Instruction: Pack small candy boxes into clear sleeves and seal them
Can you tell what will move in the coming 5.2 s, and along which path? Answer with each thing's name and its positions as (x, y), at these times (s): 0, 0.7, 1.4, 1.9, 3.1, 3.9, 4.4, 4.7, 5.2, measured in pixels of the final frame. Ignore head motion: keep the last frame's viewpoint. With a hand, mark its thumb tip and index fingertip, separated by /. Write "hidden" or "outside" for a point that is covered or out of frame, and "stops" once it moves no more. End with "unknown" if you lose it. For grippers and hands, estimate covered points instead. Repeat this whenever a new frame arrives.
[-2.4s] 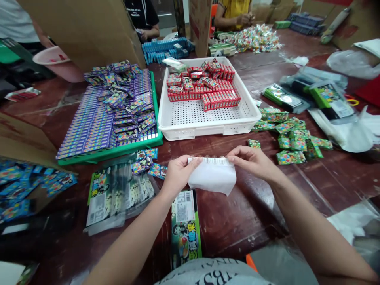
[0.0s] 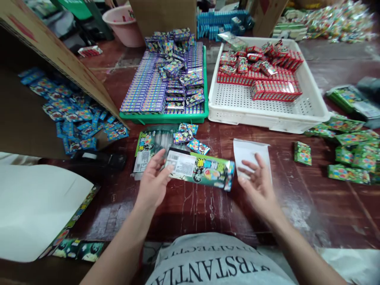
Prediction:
clear sleeve with green print: (199, 169) (212, 204) (208, 206) (209, 206) (140, 208) (113, 204) stops
clear sleeve with green print: hidden hidden hidden hidden (135, 161) (178, 183) (191, 202) (182, 188) (187, 192)
left hand: (177, 167)/(168, 152) (207, 189)/(205, 175) (199, 179)/(201, 176) (202, 178)/(203, 177) (125, 190)/(127, 180) (180, 164)/(180, 149) (199, 204)/(201, 184) (179, 178)/(182, 177) (172, 168)/(162, 152)
right hand: (238, 177)/(254, 154) (227, 187)/(229, 158) (217, 183)/(224, 155) (217, 177)/(226, 151) (162, 180)/(156, 165) (189, 192)/(180, 165) unknown

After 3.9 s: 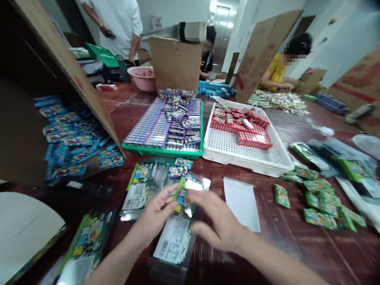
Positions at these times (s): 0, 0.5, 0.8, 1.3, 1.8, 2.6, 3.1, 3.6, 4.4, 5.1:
clear sleeve with green print: (178, 224) (187, 250) (177, 231) (180, 237) (180, 237) (180, 237) (187, 238) (175, 228) (179, 234) (187, 232)
blue candy box: (194, 185) (194, 185) (194, 185) (194, 185) (194, 185) (209, 197) (201, 201) (209, 227) (208, 238) hidden
purple candy box: (178, 171) (178, 171) (178, 171) (178, 171) (193, 173) (218, 199) (209, 207) (223, 228) (218, 238) (217, 229)
left hand: (181, 202)/(181, 186) (196, 251)/(197, 227) (176, 218)/(178, 216) (170, 206)/(163, 188) (196, 180)/(200, 168) (201, 191)/(206, 178) (182, 251)/(212, 249) (181, 246)/(189, 212) (184, 249)/(192, 214) (191, 251)/(200, 216)

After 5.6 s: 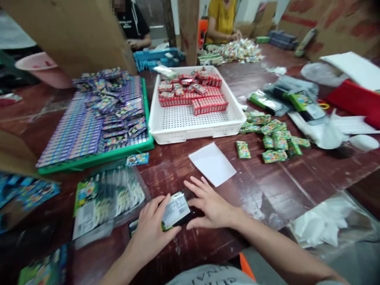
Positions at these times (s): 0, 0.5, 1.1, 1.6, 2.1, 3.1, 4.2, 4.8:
clear sleeve with green print: (163, 216) (168, 215) (168, 215) (168, 215) (168, 215) (168, 215) (175, 221) (176, 217)
green candy box: (243, 150) (244, 148) (240, 149) (204, 192) (203, 177) (229, 202) (206, 206) (203, 203)
red candy box: hidden hidden (192, 102) (166, 164) (183, 176) (217, 201) hidden hidden
small stack of red candy boxes: hidden (201, 103) (191, 100) (170, 162) (182, 153) stops
left hand: (174, 223)/(171, 195) (204, 109)/(195, 96) (194, 107)/(188, 93) (170, 172)/(170, 155) (187, 172)/(184, 142) (222, 223)/(216, 182) (187, 239)/(186, 202) (188, 230)/(186, 196)
right hand: (192, 227)/(190, 202) (243, 156)/(237, 142) (241, 157)/(239, 142) (206, 201)/(200, 183) (202, 186)/(200, 167) (225, 219)/(220, 179) (215, 228)/(202, 191) (214, 214)/(201, 195)

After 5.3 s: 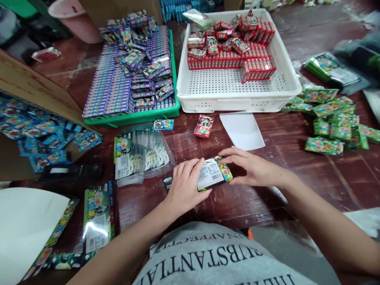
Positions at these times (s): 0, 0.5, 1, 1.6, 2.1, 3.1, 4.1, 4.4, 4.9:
white sticker sheet: (242, 131) (242, 131) (242, 131) (242, 131) (242, 131) (250, 136) (247, 153) (242, 156) (261, 182)
clear sleeve with green print: (197, 176) (198, 190) (194, 190) (198, 191) (199, 189) (206, 191) stops
left hand: (207, 187)/(205, 159) (195, 171)/(193, 157) (189, 165)/(192, 164) (196, 163)/(196, 165) (197, 164)/(197, 165) (245, 144)/(228, 113) (233, 144)/(240, 143) (227, 148)/(229, 139) (214, 168)/(200, 133)
right hand: (232, 184)/(220, 163) (214, 168)/(210, 160) (211, 168)/(207, 164) (209, 162)/(210, 164) (221, 150)/(226, 138) (260, 137)/(263, 122) (260, 132)/(253, 118) (269, 130)/(268, 108) (242, 139)/(258, 107)

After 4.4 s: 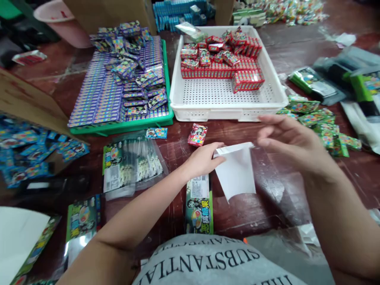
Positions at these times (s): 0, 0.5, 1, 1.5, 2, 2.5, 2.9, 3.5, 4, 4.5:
white sticker sheet: (236, 169) (254, 193) stops
clear sleeve with green print: (199, 204) (199, 204) (197, 215) (196, 217) (180, 202) (189, 211) (194, 220) (192, 220) (194, 223) (196, 225)
left hand: (221, 159)/(223, 149) (209, 180)/(194, 144) (197, 183)/(201, 181) (195, 185)/(198, 181) (166, 180)/(158, 174) (179, 206)/(174, 192) (184, 198)/(186, 189) (185, 190)/(186, 190) (190, 196)/(191, 189) (192, 197)/(193, 192)
right hand: (260, 145)/(259, 123) (235, 154)/(249, 123) (215, 178)/(215, 150) (204, 184)/(198, 155) (209, 183)/(219, 154) (201, 188)/(215, 155) (205, 195)/(206, 166) (203, 193)/(212, 160) (209, 188)/(215, 156) (200, 196)/(201, 191)

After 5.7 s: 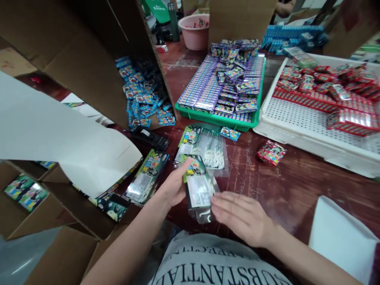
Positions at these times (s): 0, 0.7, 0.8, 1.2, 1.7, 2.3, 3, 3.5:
clear sleeve with green print: (199, 188) (253, 209) (247, 195) (232, 189) (236, 184) (236, 184) (236, 184) (239, 186)
blue candy box: (230, 134) (230, 134) (230, 134) (230, 134) (232, 134) (241, 155) (263, 194) (276, 201)
purple candy box: hidden hidden hidden (247, 107) (247, 104) (288, 157) (294, 205) (317, 217)
left hand: (196, 166)/(202, 168) (257, 213)/(254, 197) (254, 194)/(250, 187) (233, 175)/(224, 164) (236, 135)/(228, 132) (247, 166)/(249, 137) (266, 209)/(278, 180) (234, 201)/(271, 188)
right hand: (220, 217)/(212, 205) (277, 206)/(270, 201) (272, 187)/(266, 176) (237, 175)/(236, 174) (252, 112)/(250, 103) (279, 162)/(274, 148) (278, 216)/(288, 180) (289, 225)/(295, 188)

